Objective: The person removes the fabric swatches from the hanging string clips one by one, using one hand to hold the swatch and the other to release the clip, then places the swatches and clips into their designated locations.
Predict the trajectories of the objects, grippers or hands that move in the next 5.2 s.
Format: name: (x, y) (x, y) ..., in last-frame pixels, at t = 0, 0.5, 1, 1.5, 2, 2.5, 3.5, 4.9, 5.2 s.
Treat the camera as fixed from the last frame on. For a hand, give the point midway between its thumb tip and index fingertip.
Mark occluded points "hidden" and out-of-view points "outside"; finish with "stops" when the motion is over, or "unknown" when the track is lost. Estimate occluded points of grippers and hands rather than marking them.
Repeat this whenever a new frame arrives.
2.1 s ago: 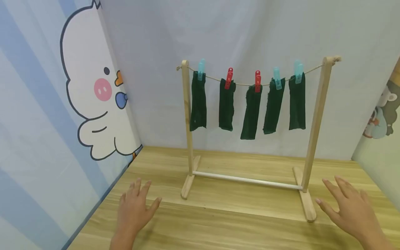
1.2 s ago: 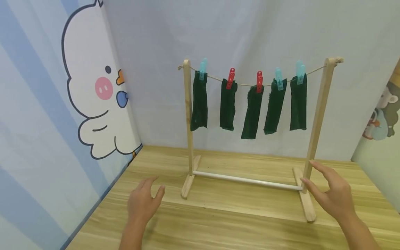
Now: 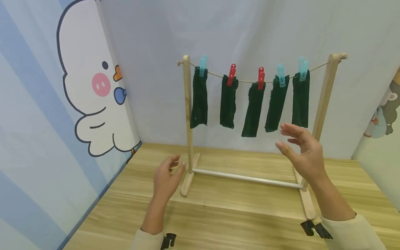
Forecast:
left hand: (182, 157) (188, 148) (196, 141) (199, 136) (202, 130) (202, 123) (195, 126) stops
right hand: (274, 135) (266, 119) (257, 105) (246, 95) (236, 83) (228, 79) (203, 66) stops

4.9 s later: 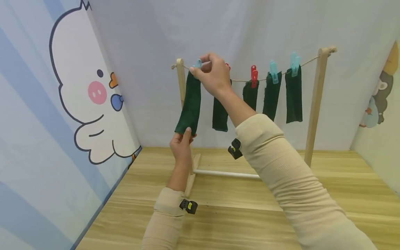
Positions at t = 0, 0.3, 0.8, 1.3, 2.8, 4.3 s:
dark green fabric swatch: (192, 103) (193, 104) (196, 107) (194, 147) (190, 158) (171, 167)
light blue clothespin: (198, 65) (199, 67) (199, 64) (202, 72) (227, 123) (257, 166)
left hand: (189, 130) (192, 130) (192, 131) (194, 135) (187, 149) (168, 160)
right hand: (194, 69) (197, 69) (198, 64) (201, 74) (225, 121) (257, 164)

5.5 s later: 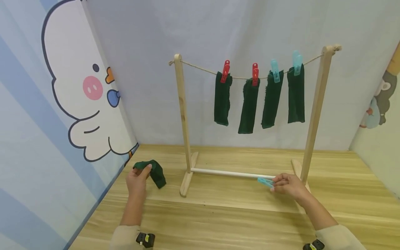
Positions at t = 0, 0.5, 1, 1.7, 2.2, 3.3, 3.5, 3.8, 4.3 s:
dark green fabric swatch: (154, 169) (146, 162) (145, 177) (147, 195) (147, 197) (148, 202) (148, 203) (144, 207) (144, 207)
left hand: (150, 162) (142, 157) (141, 171) (141, 190) (137, 192) (136, 215) (134, 218) (133, 216) (137, 203)

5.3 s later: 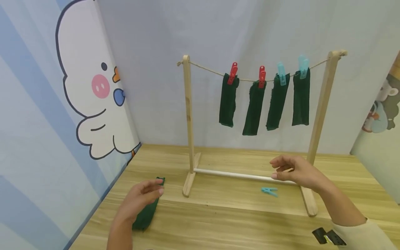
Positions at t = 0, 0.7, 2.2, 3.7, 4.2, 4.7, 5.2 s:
left hand: (163, 182) (181, 167) (217, 144) (221, 125) (220, 127) (215, 124) (216, 125)
right hand: (265, 168) (264, 150) (258, 106) (233, 76) (231, 71) (226, 77) (229, 79)

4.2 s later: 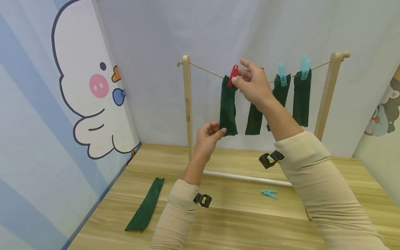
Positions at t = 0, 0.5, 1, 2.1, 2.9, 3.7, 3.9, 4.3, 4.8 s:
dark green fabric swatch: (228, 106) (224, 108) (225, 108) (220, 139) (216, 142) (201, 150) (197, 152) (195, 157) (187, 162)
red clothespin: (233, 75) (233, 75) (233, 78) (240, 73) (245, 92) (256, 125) (260, 133) (265, 145) (265, 155)
left hand: (220, 128) (215, 125) (216, 126) (215, 131) (209, 137) (193, 144) (190, 146) (187, 151) (181, 157)
right hand: (231, 71) (226, 78) (229, 80) (239, 71) (243, 91) (253, 124) (257, 130) (263, 142) (264, 157)

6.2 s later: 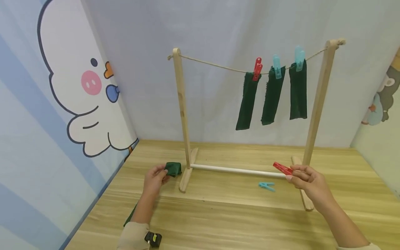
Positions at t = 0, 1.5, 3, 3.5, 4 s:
dark green fabric swatch: (173, 169) (171, 187) (170, 193) stops
red clothespin: (283, 169) (286, 184) (284, 186) stops
left hand: (167, 165) (163, 187) (161, 196) (161, 192) (167, 182)
right hand: (281, 170) (284, 182) (283, 184) (282, 185) (283, 178)

